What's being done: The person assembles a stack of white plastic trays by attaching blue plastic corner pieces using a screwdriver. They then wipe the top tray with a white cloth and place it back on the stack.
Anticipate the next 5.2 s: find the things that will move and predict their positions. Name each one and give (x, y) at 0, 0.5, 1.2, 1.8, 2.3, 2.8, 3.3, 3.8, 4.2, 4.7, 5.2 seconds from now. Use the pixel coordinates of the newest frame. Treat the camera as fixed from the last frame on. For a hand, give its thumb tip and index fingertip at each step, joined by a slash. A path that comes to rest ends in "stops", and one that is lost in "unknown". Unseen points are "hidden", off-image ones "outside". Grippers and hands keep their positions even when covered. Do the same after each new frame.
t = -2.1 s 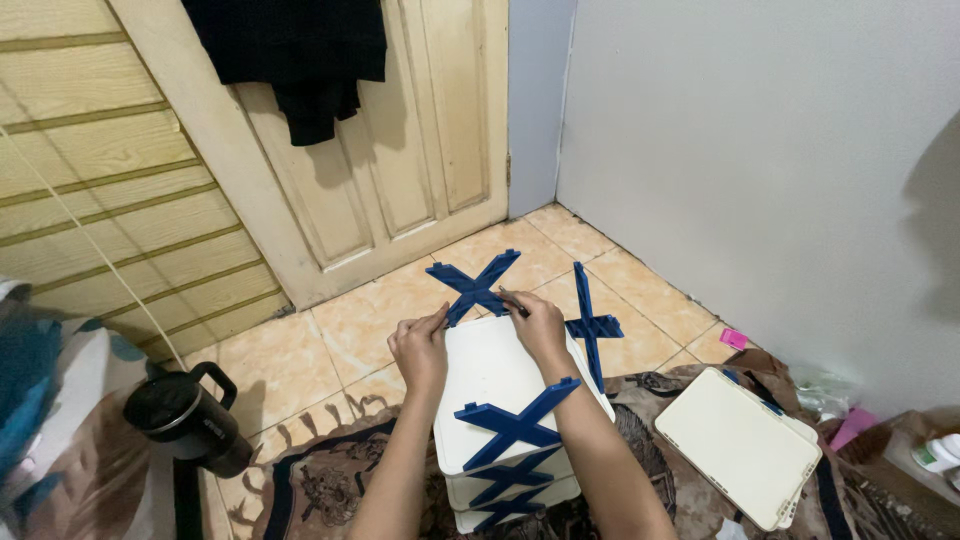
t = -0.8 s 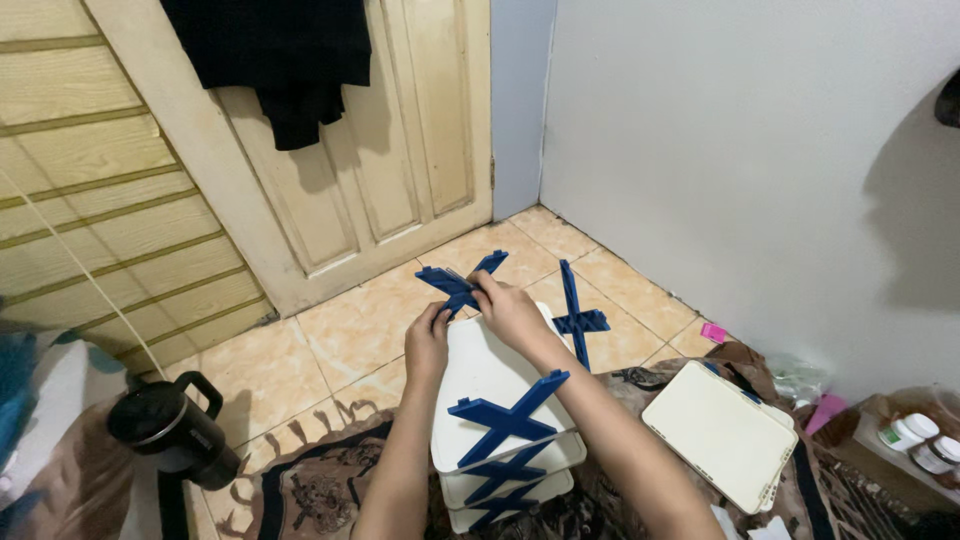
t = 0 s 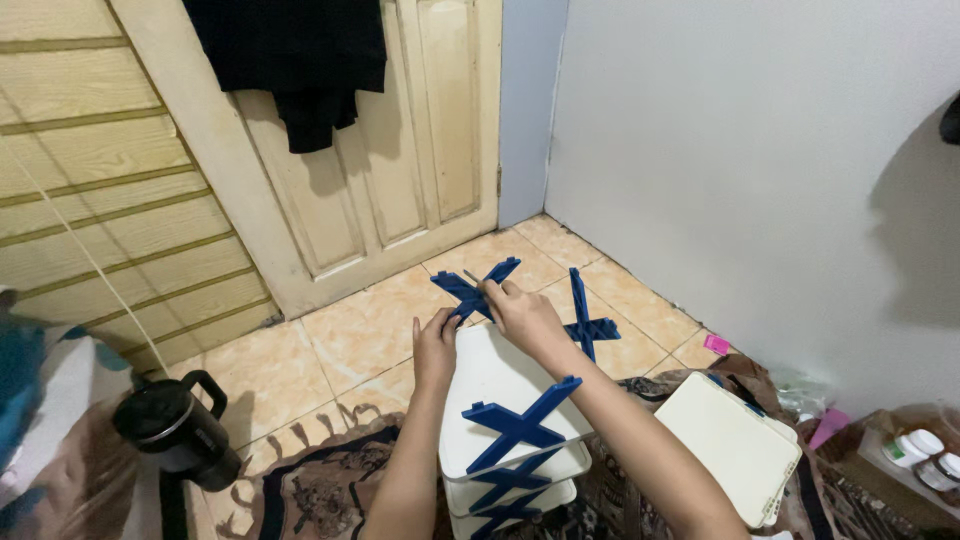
black-handled screwdriver: (480, 287) (496, 265) (495, 261) (473, 289) (482, 284) (483, 257) (474, 253) (482, 269) (474, 285) (478, 285) (511, 323)
right hand: (487, 296)/(482, 280) (489, 269)/(486, 254) (492, 275)/(495, 257) (474, 299)/(472, 280) (478, 291)/(477, 279) (492, 281)/(491, 257) (488, 282)/(479, 256) (501, 293)/(485, 269) (486, 305)/(480, 284) (480, 296)/(477, 285) (516, 325)/(516, 324)

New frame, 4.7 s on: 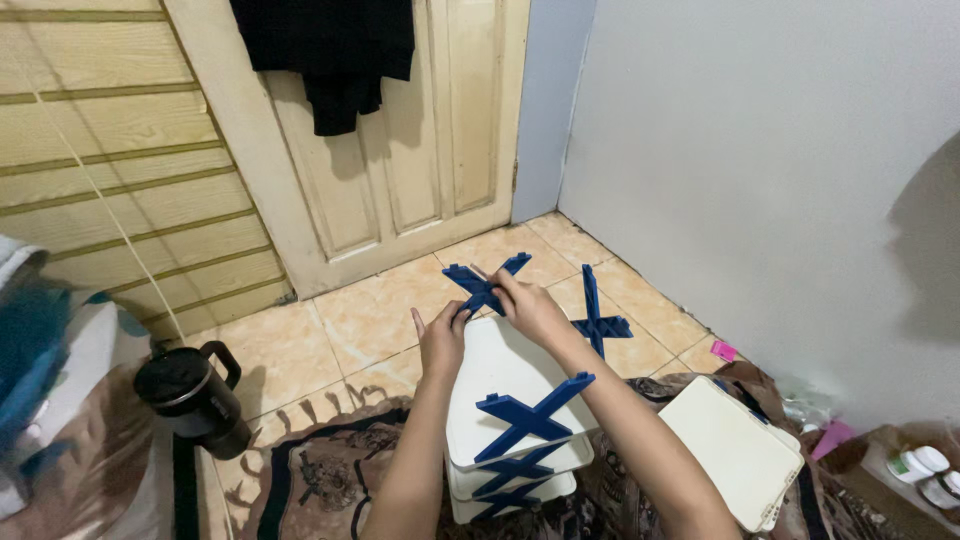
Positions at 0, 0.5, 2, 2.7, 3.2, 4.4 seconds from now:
white tray rack with blue cross supports: (511, 391) (506, 394) (515, 405) (514, 401) (509, 403) (504, 419)
black-handled screwdriver: (490, 282) (520, 322) (544, 335) (535, 325) (523, 324) (450, 334)
left hand: (464, 311)/(465, 310) (464, 311)/(463, 311) (480, 338)/(463, 331) (460, 343)/(449, 323) (455, 347)/(447, 335) (456, 360)/(446, 351)
right hand: (491, 293)/(489, 282) (524, 324)/(525, 323) (548, 346)/(547, 323) (544, 340)/(537, 321) (528, 342)/(523, 325) (456, 345)/(452, 333)

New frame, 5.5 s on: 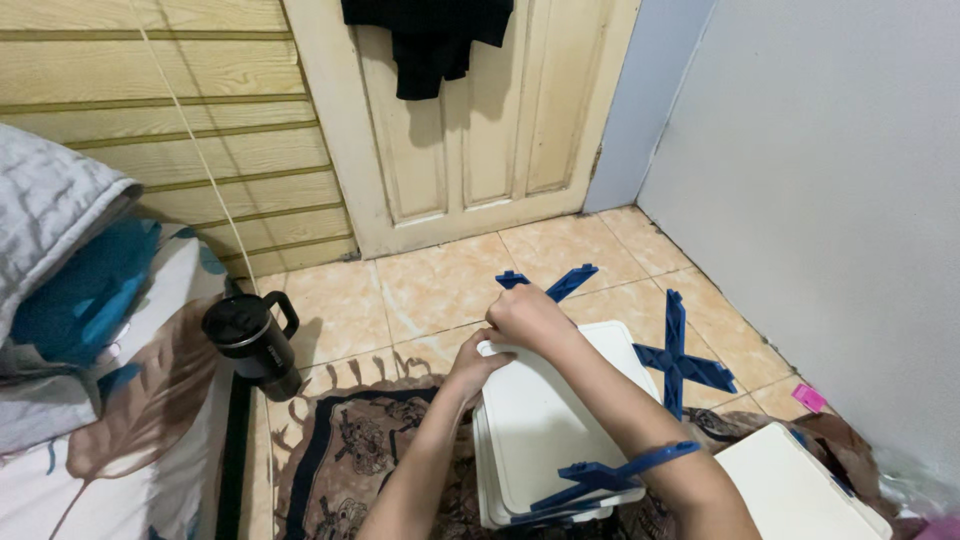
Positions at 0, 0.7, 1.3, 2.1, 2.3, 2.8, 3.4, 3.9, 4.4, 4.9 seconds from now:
white tray rack with blue cross supports: (558, 417) (580, 408) (607, 383) (609, 384) (612, 385) (611, 381) (583, 378) (588, 379) (603, 379) (605, 383)
black-handled screwdriver: hidden (626, 306) (592, 387) hidden hidden hidden (588, 378) (551, 371) hidden hidden
left hand: (512, 357)/(505, 339) (510, 337)/(510, 322) (544, 382)/(529, 359) (564, 393)/(537, 353) (564, 398)/(543, 354) (570, 399)/(542, 357) (524, 373)/(517, 348) (525, 373)/(523, 348) (543, 385)/(528, 351) (552, 388)/(528, 347)
right hand: (492, 335)/(507, 325) (609, 320)/(604, 307) (594, 400)/(591, 380) (565, 369)/(567, 356) (562, 372)/(566, 357) (559, 370)/(570, 354) (583, 385)/(595, 370) (550, 380)/(551, 365) (520, 360)/(534, 359) (516, 361)/(529, 356)

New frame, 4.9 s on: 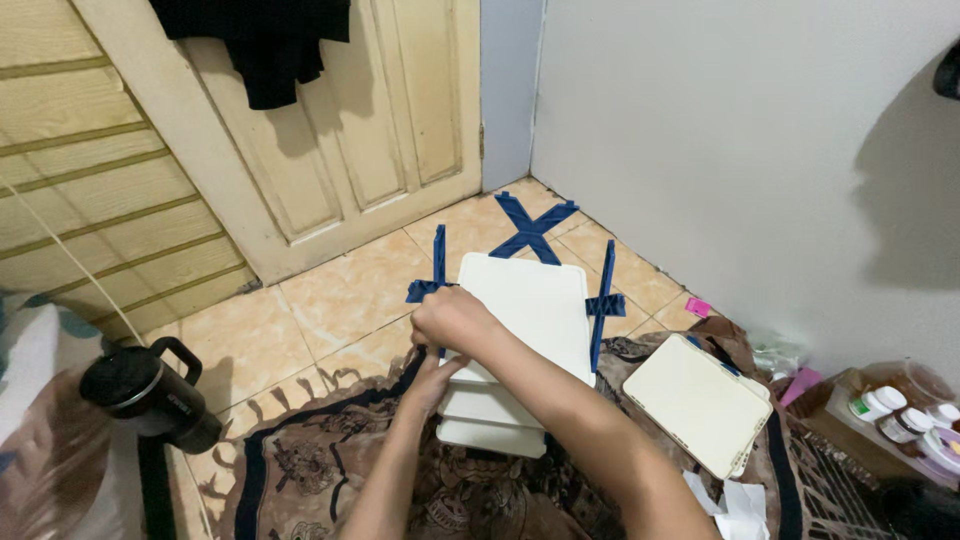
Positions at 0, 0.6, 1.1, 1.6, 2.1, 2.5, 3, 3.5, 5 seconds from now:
white tray rack with blue cross supports: (518, 337) (507, 339) (522, 345) (513, 360) (513, 355) (514, 359) (506, 353) (503, 336) (532, 369)
black-handled screwdriver: hidden (512, 316) (545, 316) (529, 328) (538, 326) (534, 331) (609, 340) (605, 369) (642, 300)
left hand: (469, 356)/(442, 324) (453, 349)/(439, 325) (511, 389)/(487, 356) (461, 351)/(423, 305) (470, 348)/(459, 324) (462, 340)/(452, 315) (436, 365)/(412, 339) (396, 314)/(432, 303) (452, 261)/(457, 307)
right hand: (422, 338)/(434, 330) (496, 318)/(512, 310) (554, 330)/(547, 309) (530, 340)/(536, 330) (537, 336)/(546, 332) (533, 339)/(543, 332) (596, 345)/(610, 339) (573, 369)/(595, 365) (633, 298)/(619, 318)

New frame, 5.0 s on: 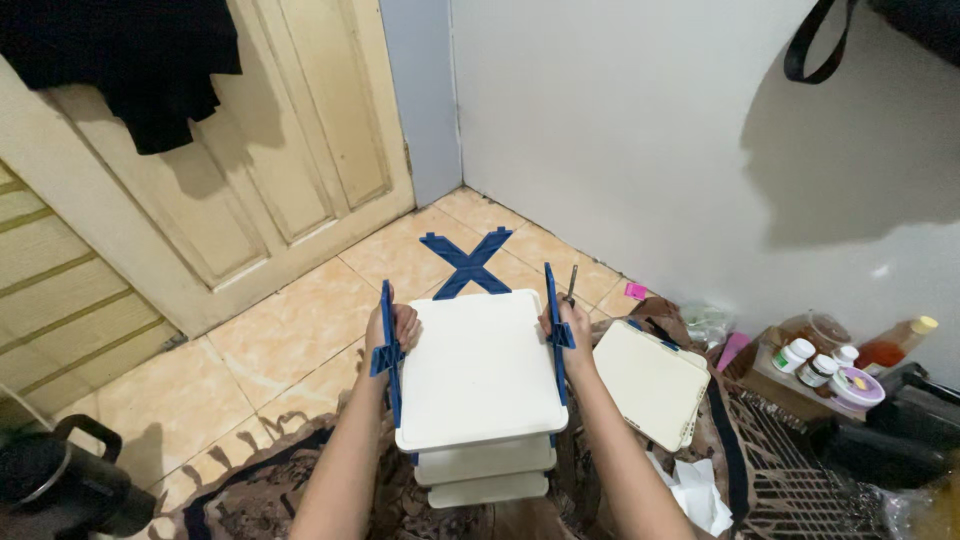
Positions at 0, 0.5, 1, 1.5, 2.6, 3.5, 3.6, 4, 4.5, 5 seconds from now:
white tray rack with blue cross supports: (475, 381) (474, 380) (478, 381) (479, 381) (466, 378) (494, 369) (495, 375) (495, 369) (482, 367) (482, 367)
black-handled screwdriver: (570, 297) (566, 302) (574, 301) (486, 381) (417, 340) (634, 284) (609, 293) (592, 295) (494, 348) (507, 370)
left hand: (382, 285)/(393, 331) (389, 285)/(399, 329) (376, 290)/(399, 334) (339, 317)/(401, 331) (343, 309)/(372, 353) (450, 352)/(384, 289) (437, 325)/(393, 286) (418, 317)/(400, 287) (456, 384)/(415, 356) (563, 452)/(562, 408)
right hand: (562, 297)/(551, 317) (559, 300)/(550, 322) (562, 299)/(553, 318) (488, 395)/(504, 378) (415, 347)/(422, 337) (581, 297)/(623, 289) (559, 305)/(599, 292) (570, 300)/(591, 295) (499, 364)/(505, 349) (546, 386)/(548, 367)

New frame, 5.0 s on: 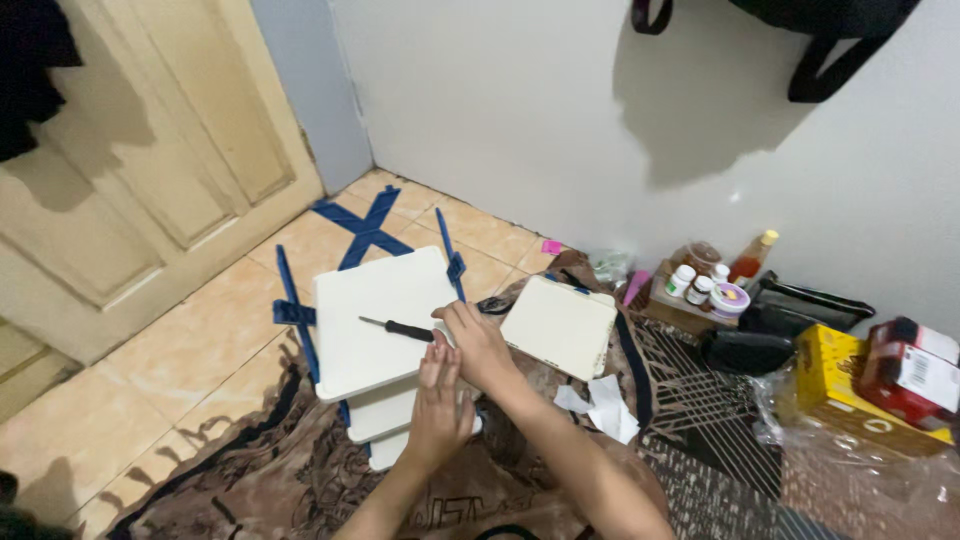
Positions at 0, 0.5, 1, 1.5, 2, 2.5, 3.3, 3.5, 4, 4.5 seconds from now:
white plastic tray: (558, 327) (561, 328) (554, 332) (538, 330) (531, 326) (584, 277) (351, 268) (335, 283) (408, 295) (432, 291)
white cloth: (603, 408) (603, 408) (603, 408) (603, 408) (576, 398) (647, 346) (382, 176) (247, 304) (394, 194) (312, 273)
left hand: (465, 390)/(454, 350) (540, 355)/(521, 335) (511, 339)/(491, 334) (545, 403)/(536, 368) (551, 368)/(548, 355) (565, 263)/(557, 259) (228, 297)/(246, 271) (195, 317)/(222, 293) (278, 311)/(310, 284) (319, 292)/(350, 277)
right hand: (441, 335)/(440, 317) (594, 348)/(596, 335) (591, 362)/(602, 356) (591, 359)/(598, 353) (569, 406)/(616, 383) (640, 349)/(673, 334) (397, 240)/(398, 190) (356, 302)/(306, 268) (415, 237)/(390, 193) (393, 292)/(351, 271)

